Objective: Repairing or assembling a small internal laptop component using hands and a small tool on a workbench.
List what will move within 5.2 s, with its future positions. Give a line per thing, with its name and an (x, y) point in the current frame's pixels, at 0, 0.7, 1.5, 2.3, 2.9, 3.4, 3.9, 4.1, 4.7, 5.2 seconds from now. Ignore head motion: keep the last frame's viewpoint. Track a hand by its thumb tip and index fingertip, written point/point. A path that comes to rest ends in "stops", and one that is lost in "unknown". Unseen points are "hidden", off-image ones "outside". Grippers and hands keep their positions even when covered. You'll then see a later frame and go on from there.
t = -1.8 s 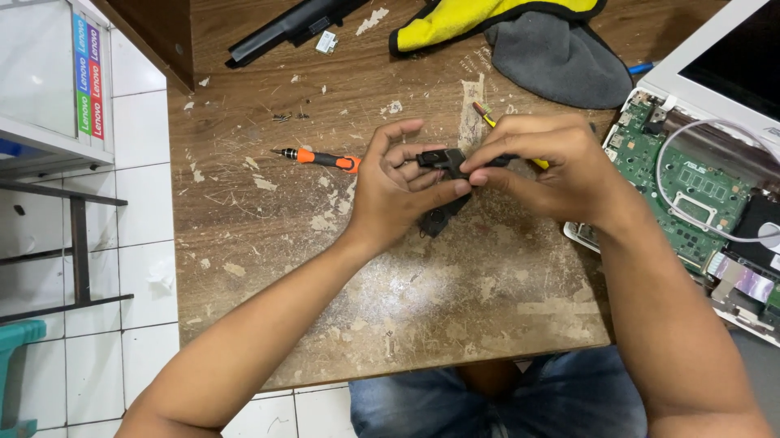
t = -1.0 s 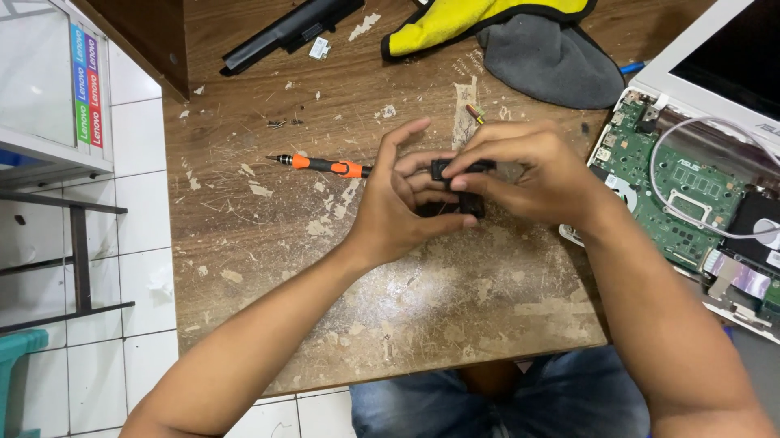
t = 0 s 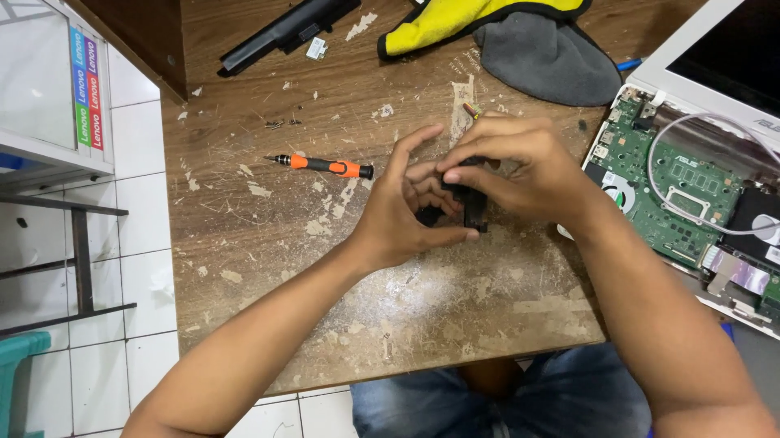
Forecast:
black plastic laptop speaker module: (470, 202) (465, 189) (472, 207) (469, 201) (471, 206) (469, 197) (469, 199) (468, 196) (462, 193) (447, 179)
small black hand tool: (474, 161) (479, 149) (463, 172) (467, 155) (466, 169) (477, 154) (471, 157) (472, 156) (472, 155) (476, 141)
left hand: (476, 239)/(435, 126) (475, 230)/(435, 126) (478, 235)/(438, 131) (476, 239)/(442, 129) (477, 239)/(443, 129) (476, 238)/(439, 127) (474, 239)/(443, 133) (475, 235)/(444, 131) (460, 226)/(442, 140) (441, 202)/(439, 132)
right hand: (441, 179)/(437, 170) (448, 159)/(446, 152) (434, 191)/(424, 186) (441, 170)/(437, 160) (436, 186)/(429, 180) (450, 169)/(446, 161) (442, 168)/(435, 158) (441, 165)/(435, 156) (441, 164)/(434, 152) (449, 143)/(441, 134)

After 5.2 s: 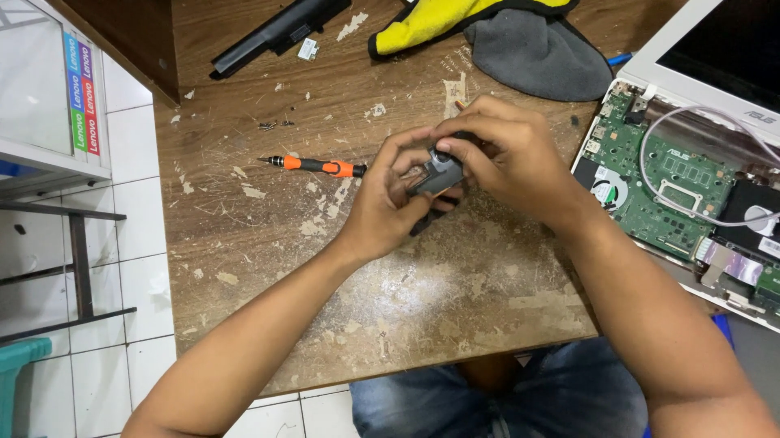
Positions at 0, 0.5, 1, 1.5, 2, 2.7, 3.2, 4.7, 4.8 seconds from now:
small black hand tool: (468, 137) (475, 128) (480, 125) (480, 124) (488, 120) (479, 136) (475, 149) (484, 141) (474, 148)
left hand: (434, 199)/(431, 129) (428, 179)/(430, 133) (431, 178)/(434, 139) (432, 178)/(434, 141) (432, 180)/(433, 145) (439, 194)/(441, 157) (439, 184)/(438, 162) stops
right hand: (441, 139)/(433, 131) (446, 128)/(439, 118) (447, 129)/(448, 116) (448, 129)/(447, 116) (456, 122)/(456, 120) (446, 151)/(445, 137) (446, 166)/(446, 152) (446, 151)/(446, 142) (440, 162)/(439, 151)

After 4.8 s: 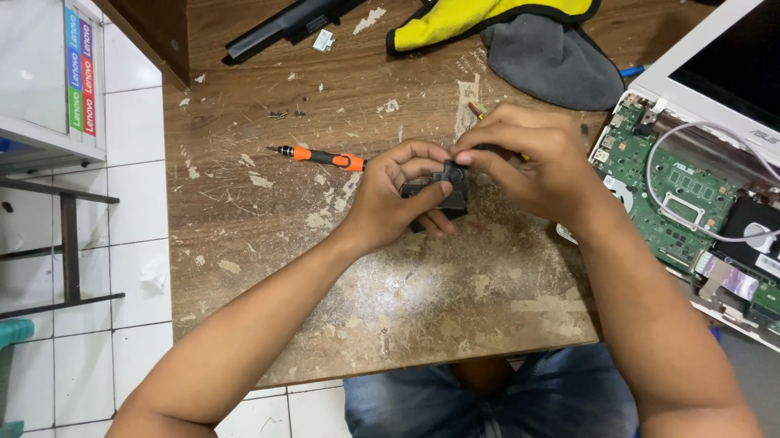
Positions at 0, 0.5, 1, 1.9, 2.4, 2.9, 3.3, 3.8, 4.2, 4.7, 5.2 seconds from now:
black plastic laptop speaker module: (448, 187) (442, 174) (453, 170) (446, 168) (446, 167) (449, 171) (457, 175) (448, 176) (456, 180) (461, 176) (460, 174)
small black hand tool: (490, 150) (489, 142) (488, 138) (481, 138) (485, 136) (476, 139) (487, 135) (477, 148) (484, 143) (499, 132) (500, 136)
left hand: (451, 185)/(450, 166) (454, 189)/(456, 167) (450, 176)/(444, 139) (443, 178)/(448, 147) (448, 183)/(451, 142) (451, 195)/(449, 142) (460, 215)/(458, 144) (456, 207)/(443, 141) (463, 217)/(455, 146) stops
right hand: (455, 161)/(454, 150) (458, 150)/(458, 141) (458, 140)/(453, 134) (457, 143)/(456, 140) (453, 146)/(458, 139) (450, 151)/(453, 134) (454, 144)/(458, 131) (453, 170)/(444, 156) (457, 160)/(453, 152) (461, 140)/(464, 132) (460, 147)/(464, 136)

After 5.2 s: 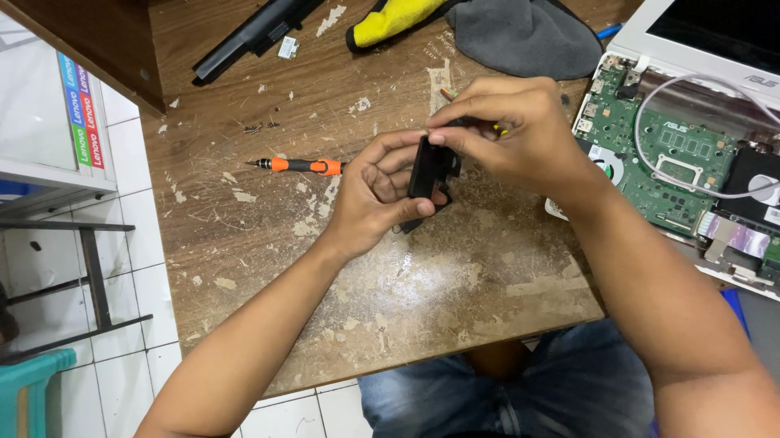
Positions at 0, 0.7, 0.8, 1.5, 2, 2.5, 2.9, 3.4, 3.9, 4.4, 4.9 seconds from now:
black plastic laptop speaker module: (430, 165) (421, 168) (421, 164) (421, 160) (420, 165) (409, 154) stops
small black hand tool: (464, 122) (461, 135) (452, 156) (450, 166) (454, 147) (448, 140) (452, 145) (465, 142) (468, 145) (457, 145) (465, 135)
left hand: (434, 208)/(427, 137) (433, 208)/(419, 135) (436, 208)/(418, 135) (436, 208)/(415, 135) (437, 204)/(415, 135) (423, 190)/(406, 127) (412, 180)/(405, 124) (409, 177)/(404, 129) (410, 178)/(408, 135) stops
right hand: (426, 139)/(428, 127) (421, 162)/(419, 144) (424, 191)/(415, 172) (422, 204)/(410, 188) (424, 173)/(417, 163) (418, 169)/(415, 147) (418, 170)/(419, 150) (428, 152)/(439, 155) (425, 155)/(429, 148) (423, 161)/(426, 156) (427, 150)/(437, 149)

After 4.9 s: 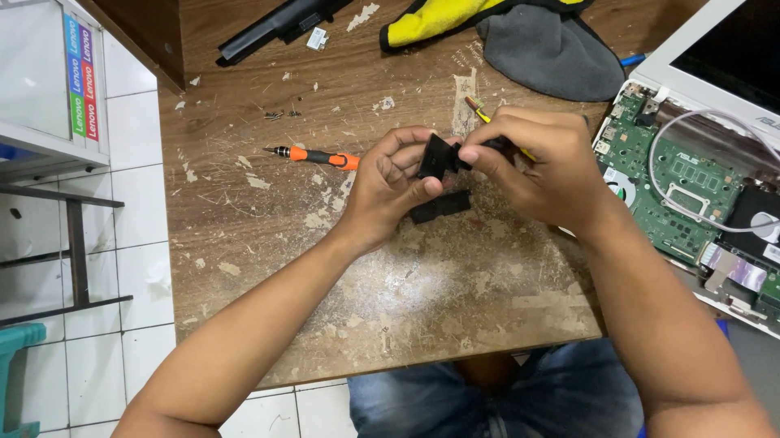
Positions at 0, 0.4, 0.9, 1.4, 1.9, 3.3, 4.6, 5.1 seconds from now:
black plastic laptop speaker module: (438, 159) (438, 158) (454, 182) (453, 181) (454, 179) (445, 170) (448, 164) (451, 170)
small black hand tool: (497, 144) (497, 144) (490, 143) (492, 144) (499, 133) (494, 146) (499, 127) (494, 127)
left hand: (442, 183)/(435, 139) (439, 184)/(435, 139) (454, 217)/(455, 152) (462, 215)/(461, 142) (458, 216)/(457, 143) (456, 208)/(451, 136) (449, 193)/(447, 131) (459, 206)/(455, 134)
right hand: (458, 155)/(467, 155) (458, 159)/(464, 155) (454, 160)/(462, 157) (454, 152)/(455, 162) (463, 135)/(462, 144) (449, 159)/(447, 171) (460, 125)/(461, 133) (461, 141)/(462, 150)

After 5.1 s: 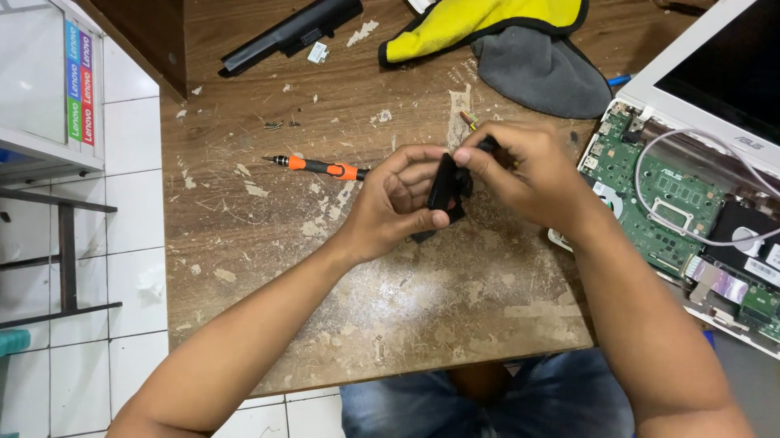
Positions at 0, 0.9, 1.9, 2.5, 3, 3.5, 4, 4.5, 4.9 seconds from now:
small black hand tool: (487, 144) (479, 159) (478, 164) (480, 150) (472, 156) (475, 149) (478, 156) (476, 158) (478, 163)
right hand: (456, 156)/(456, 165) (448, 169)/(449, 180) (445, 177)/(443, 188) (454, 157)/(456, 160) (448, 163)/(450, 165) (450, 160)/(452, 171) (450, 156)/(450, 166) (447, 159)/(445, 169) (447, 164)/(445, 181)

